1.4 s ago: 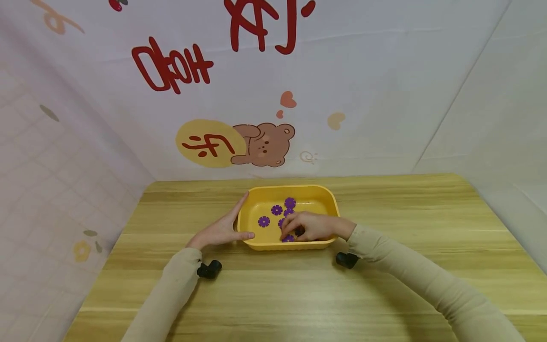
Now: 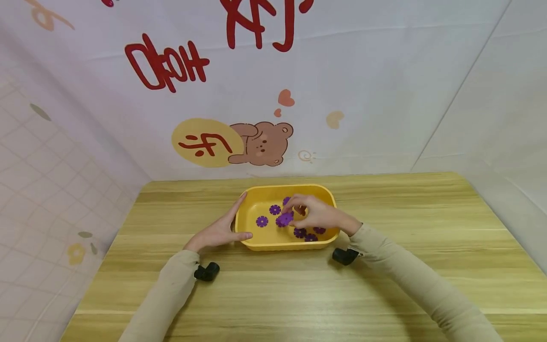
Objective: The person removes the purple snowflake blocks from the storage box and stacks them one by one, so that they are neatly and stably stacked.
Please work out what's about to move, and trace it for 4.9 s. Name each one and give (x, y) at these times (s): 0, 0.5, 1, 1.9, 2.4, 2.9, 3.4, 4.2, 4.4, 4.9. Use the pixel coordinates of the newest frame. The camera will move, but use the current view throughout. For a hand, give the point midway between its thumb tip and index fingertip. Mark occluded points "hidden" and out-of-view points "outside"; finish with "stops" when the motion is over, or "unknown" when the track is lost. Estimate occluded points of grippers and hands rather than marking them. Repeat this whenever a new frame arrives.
purple snowflake block: (285, 218) (302, 207) (325, 203) (366, 202) (374, 205) (378, 203) stops
right hand: (287, 221) (304, 210) (328, 206) (369, 204) (378, 207) (381, 204) (381, 198) (378, 178) (365, 179) (332, 191)

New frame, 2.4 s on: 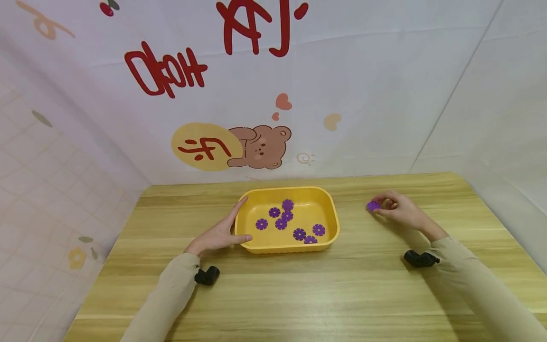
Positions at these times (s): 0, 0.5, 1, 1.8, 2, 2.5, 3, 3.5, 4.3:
right hand: (376, 208) (379, 205) (380, 199) (376, 180) (363, 180) (330, 193) (303, 216) (290, 220) (282, 225)

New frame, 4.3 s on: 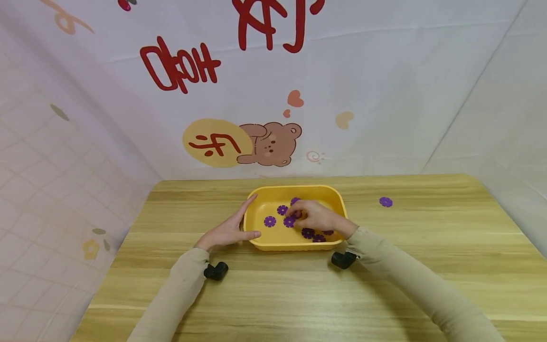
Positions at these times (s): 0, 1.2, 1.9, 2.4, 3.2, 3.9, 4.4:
purple snowflake block: (289, 221) (287, 221) (287, 213) (299, 207) (319, 205) (343, 204) (366, 202)
right hand: (290, 223) (286, 224) (288, 216) (301, 210) (323, 207) (345, 206) (370, 204)

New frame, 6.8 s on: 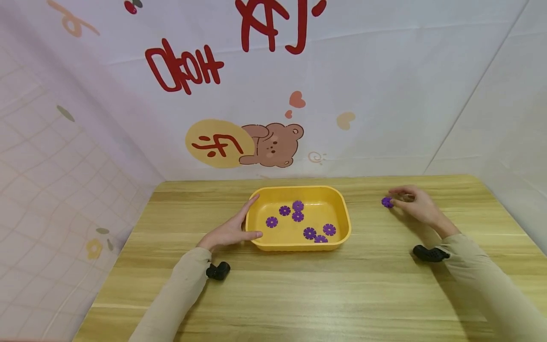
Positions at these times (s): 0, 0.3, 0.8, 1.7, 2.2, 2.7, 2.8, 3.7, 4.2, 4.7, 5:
purple snowflake block: (309, 233) (309, 233) (309, 233) (309, 233) (309, 233) (309, 233) (308, 232) (297, 231) (298, 231) (295, 233) (293, 233)
right hand: (392, 198) (384, 195) (356, 198) (324, 217) (312, 229) (310, 234) (309, 234) (299, 232) (297, 236) (294, 239) (292, 237)

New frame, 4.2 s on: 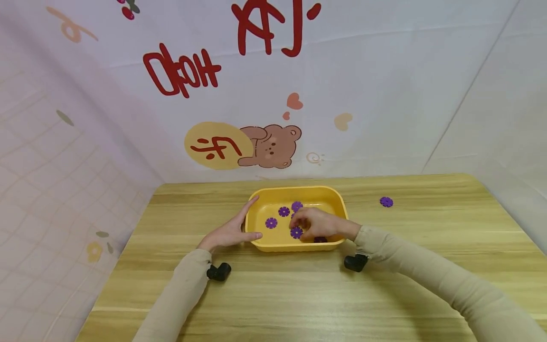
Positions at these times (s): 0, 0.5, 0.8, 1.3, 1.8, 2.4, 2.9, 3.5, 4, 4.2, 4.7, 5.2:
purple snowflake block: (297, 232) (294, 234) (292, 233) (290, 227) (295, 218) (308, 212) (324, 204) (345, 199) (360, 195) (365, 194) (377, 194) (386, 196)
right hand: (296, 236) (293, 239) (291, 238) (291, 231) (296, 222) (309, 214) (325, 207) (347, 202) (363, 197) (368, 196) (378, 196) (387, 197)

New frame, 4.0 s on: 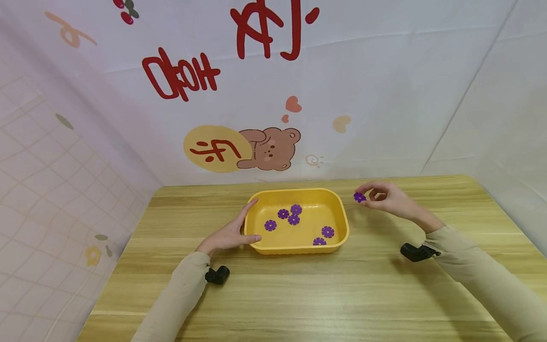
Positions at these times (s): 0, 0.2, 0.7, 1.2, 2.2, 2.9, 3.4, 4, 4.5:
purple snowflake block: (359, 197) (364, 196) (376, 196) (385, 198) (385, 202) stops
right hand: (362, 199) (367, 198) (377, 198) (386, 198) (387, 203) (386, 203) (383, 195) (361, 196) (346, 199)

